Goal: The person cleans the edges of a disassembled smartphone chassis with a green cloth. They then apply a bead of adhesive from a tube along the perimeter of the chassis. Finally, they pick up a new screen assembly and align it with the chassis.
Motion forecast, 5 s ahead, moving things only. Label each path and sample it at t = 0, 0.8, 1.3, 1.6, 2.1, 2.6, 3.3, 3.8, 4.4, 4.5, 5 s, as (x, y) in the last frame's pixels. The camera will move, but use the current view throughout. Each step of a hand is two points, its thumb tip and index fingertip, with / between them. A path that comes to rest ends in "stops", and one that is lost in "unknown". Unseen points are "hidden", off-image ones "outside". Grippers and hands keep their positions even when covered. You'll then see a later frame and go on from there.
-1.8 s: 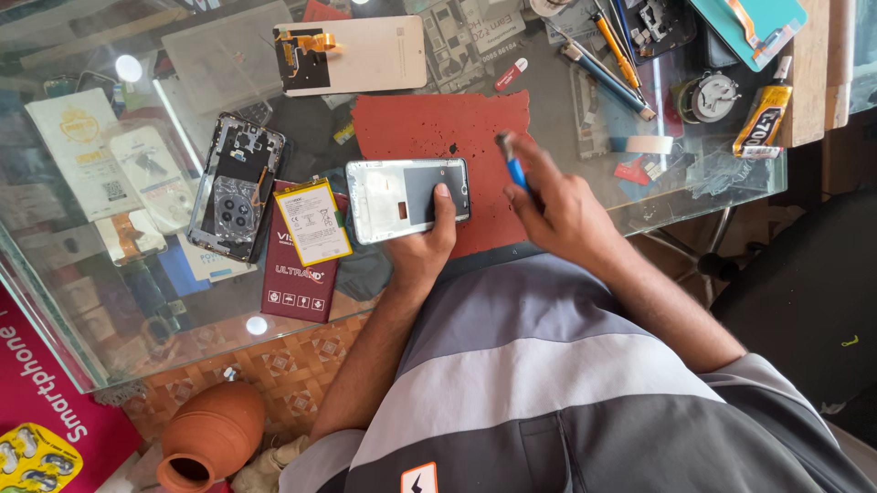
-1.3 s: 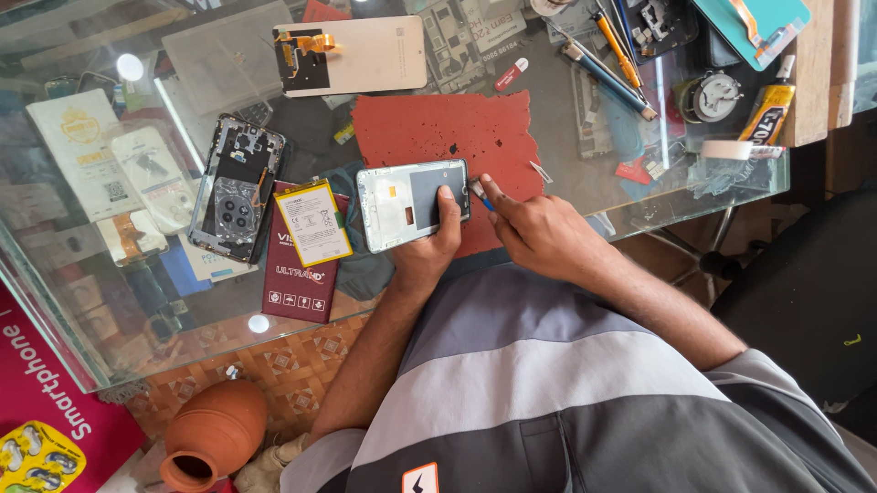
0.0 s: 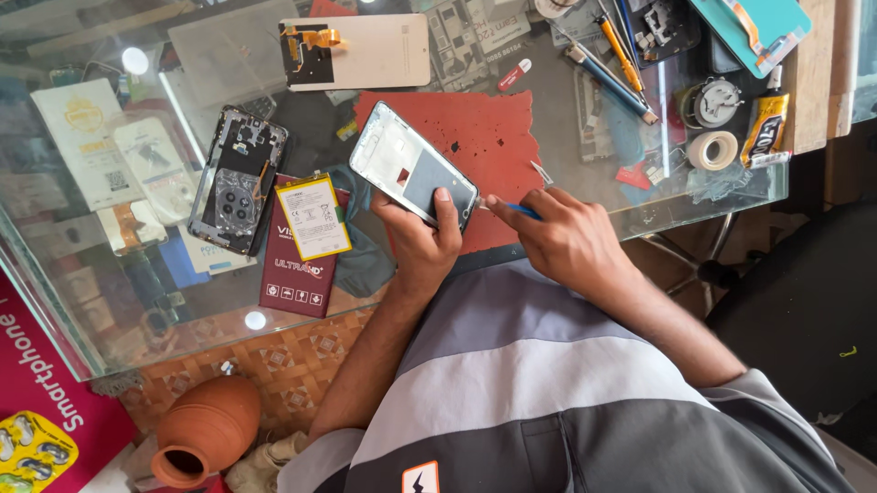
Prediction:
smartphone chassis: (414, 167) (414, 164) (414, 163) (428, 176) (427, 177) (427, 178) (428, 175) (432, 171) (417, 198) (409, 204) (440, 208)
blue-handled scraper brush: (518, 210) (521, 210) (521, 206) (519, 210) (453, 116) (438, 121) (477, 143) (527, 196) (617, 175) (629, 141) (510, 154)
left hand: (445, 193)/(394, 176) (445, 192)/(392, 171) (443, 189)/(393, 165) (451, 198)/(409, 167) (448, 194)/(411, 167) (446, 194)/(411, 166) (447, 193)/(417, 170) (452, 193)/(412, 155) (370, 202)/(309, 167) (366, 189)/(328, 161) (428, 164)/(414, 153)
right hand: (524, 225)/(487, 199) (523, 227)/(493, 197) (524, 220)/(492, 193) (524, 227)/(491, 196) (449, 132)/(424, 104) (448, 139)/(403, 100) (486, 158)/(447, 137) (554, 220)/(507, 184) (600, 166)/(606, 123) (590, 169)/(591, 123) (492, 160)/(485, 146)

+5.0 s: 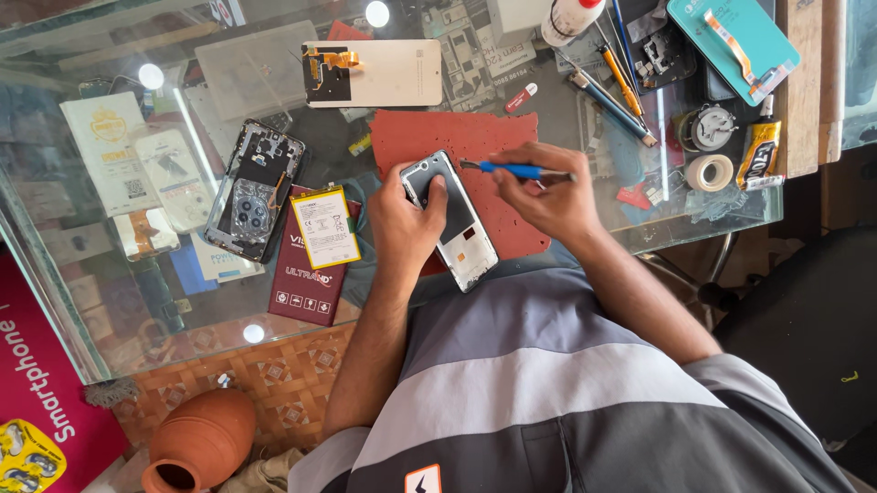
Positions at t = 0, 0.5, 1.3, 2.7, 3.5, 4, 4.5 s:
smartphone chassis: (449, 220) (449, 221) (438, 195) (445, 191) (452, 247) (530, 364) (464, 204)
blue-handled scraper brush: (518, 170) (492, 155) (538, 260) (681, 144) (573, 109) stops
left hand: (439, 178)/(426, 167) (441, 174)/(428, 169) (421, 160)/(408, 152) (424, 165)/(410, 146) (448, 208)/(436, 186) (509, 348)/(511, 325) (461, 155)/(455, 136)
right hand: (501, 175)/(495, 162) (474, 158)/(469, 145) (527, 261)/(519, 243) (662, 159)/(670, 147) (535, 174)/(553, 123) (535, 162)/(555, 115) (542, 155)/(558, 105)

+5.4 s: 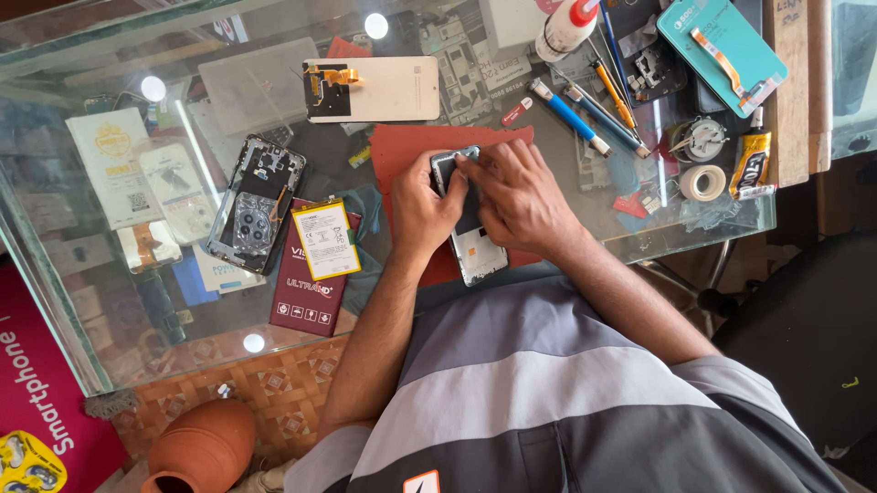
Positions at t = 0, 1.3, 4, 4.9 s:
smartphone chassis: (469, 216) (459, 191) (487, 245) (374, 311)
green cloth: hidden hidden outside (431, 267)
left hand: (461, 166)/(455, 153) (447, 148)/(442, 149) (514, 204)/(526, 189) (396, 275)/(390, 262)
right hand: (490, 199)/(462, 159) (746, 248)/(728, 236) outside (428, 273)/(428, 254)

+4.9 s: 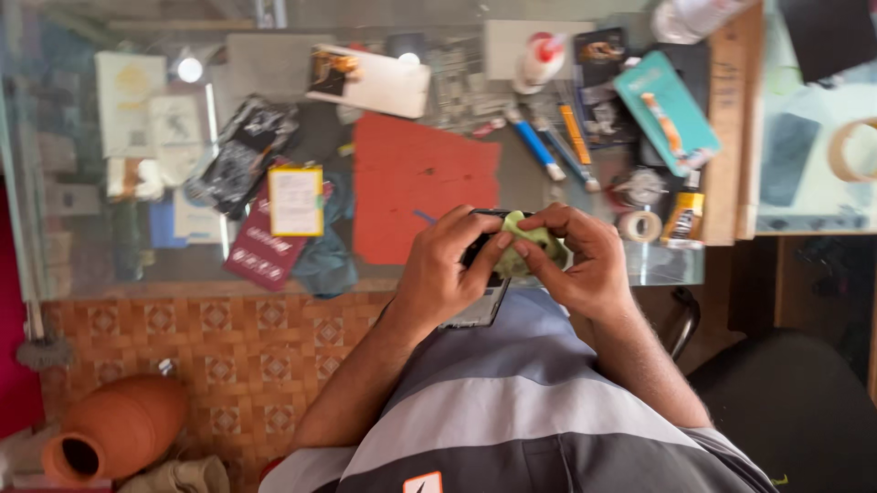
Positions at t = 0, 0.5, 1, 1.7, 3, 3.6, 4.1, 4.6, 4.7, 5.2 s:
smartphone chassis: (480, 271) (513, 265) (521, 259) (524, 246) (530, 255) (531, 258) (534, 262) (534, 262) (534, 261) (548, 239)
green cloth: (528, 244) (554, 250) (559, 241) (564, 236) (572, 234) (561, 241) (571, 238) (570, 240) (573, 241) (591, 239)
left hand: (510, 238)/(503, 226) (530, 236)/(521, 224) (535, 231)/(529, 227) (535, 228)/(530, 224) (527, 233)/(526, 208) (530, 234)/(530, 211) (535, 241)/(536, 214) (536, 238)/(539, 215) (538, 239)/(539, 217) (561, 269)/(550, 217)
right hand: (522, 249)/(527, 230) (554, 236)/(553, 231) (544, 229)/(547, 218) (552, 229)/(553, 217) (549, 215)/(559, 209) (543, 221)/(553, 219) (550, 220)/(564, 215) (549, 222)/(562, 219) (551, 221)/(565, 219) (569, 219)/(582, 217)

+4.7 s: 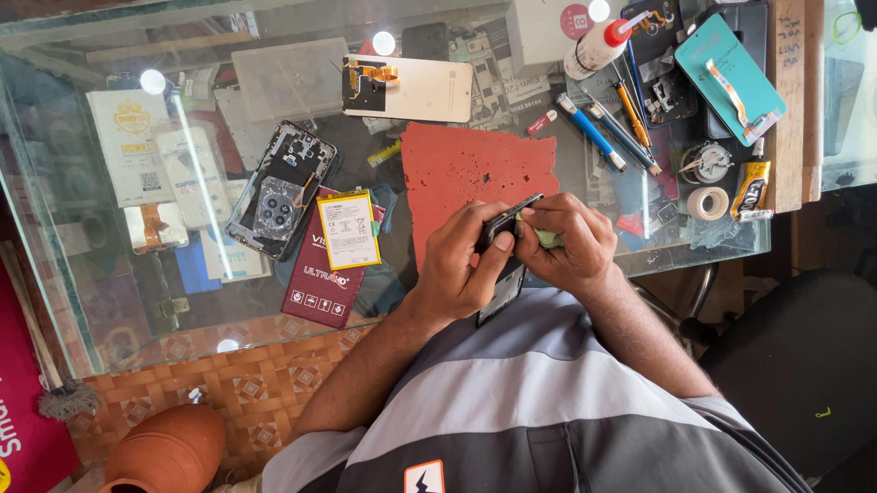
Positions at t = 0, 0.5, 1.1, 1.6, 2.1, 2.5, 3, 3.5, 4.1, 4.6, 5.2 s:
smartphone chassis: (503, 259) (515, 236) (512, 236) (500, 252) (503, 257) stops
green cloth: (543, 234) (561, 232) (564, 223) (550, 230) (549, 230) (551, 234) (552, 237) stops
left hand: (506, 236)/(506, 213) (527, 269)/(517, 213) (557, 294)/(516, 221) (482, 229)/(500, 200) (486, 234)/(506, 204) (487, 239)/(506, 207) (491, 243)/(508, 209) stops
right hand: (521, 214)/(534, 212) (538, 212)/(552, 210) (551, 212)/(559, 209) (527, 208)/(542, 201) (522, 208)/(539, 205) (524, 212)/(543, 208) stops

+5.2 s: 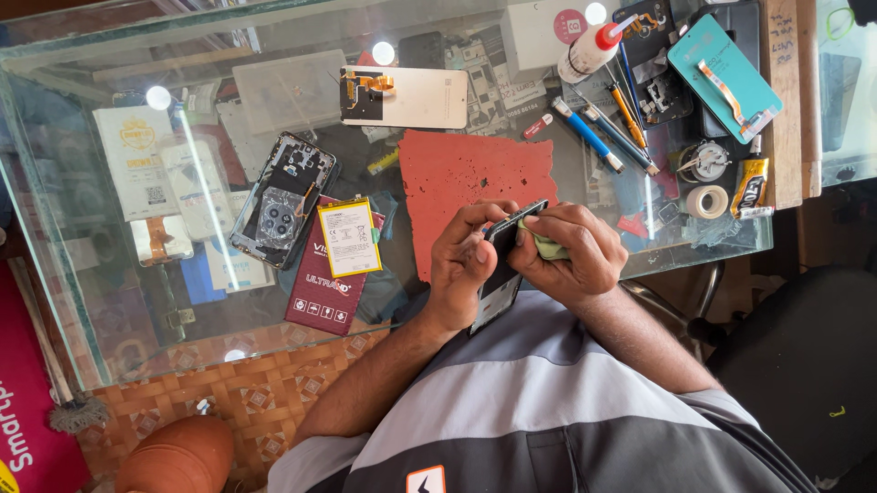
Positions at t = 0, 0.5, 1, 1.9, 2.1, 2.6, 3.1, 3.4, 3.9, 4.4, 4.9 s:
smartphone chassis: (500, 264) (500, 264) (501, 264) (501, 263) (500, 263) (502, 262) (482, 241) (477, 213) (457, 197) (463, 202) (507, 201)
green cloth: (548, 245) (548, 244) (550, 244) (556, 237) (555, 238) (563, 236) (687, 162) outside (644, 83) stops
yellow adhesive tube: (750, 185) (750, 185) (750, 185) (750, 185) (750, 185) (750, 185) (750, 185) (740, 183) (729, 180) (721, 179) (619, 185)
left hand: (487, 249)/(504, 215) (490, 251)/(505, 216) (490, 252)/(505, 216) (488, 249)/(505, 215) (489, 249)/(504, 215) (492, 245)/(506, 214) (449, 198)/(478, 183) (458, 184)/(461, 167) (439, 178)/(430, 147) (439, 179)/(432, 155) (452, 192)/(427, 166)
right hand: (520, 220)/(538, 218) (520, 221)/(539, 217) (519, 221)/(538, 217) (518, 219)/(538, 214) (519, 218)/(538, 214) (521, 215)/(539, 212) (650, 150)/(673, 143) (720, 146)/(752, 105) (697, 154)/(710, 152) (710, 192)/(751, 177) (630, 203)/(627, 173)

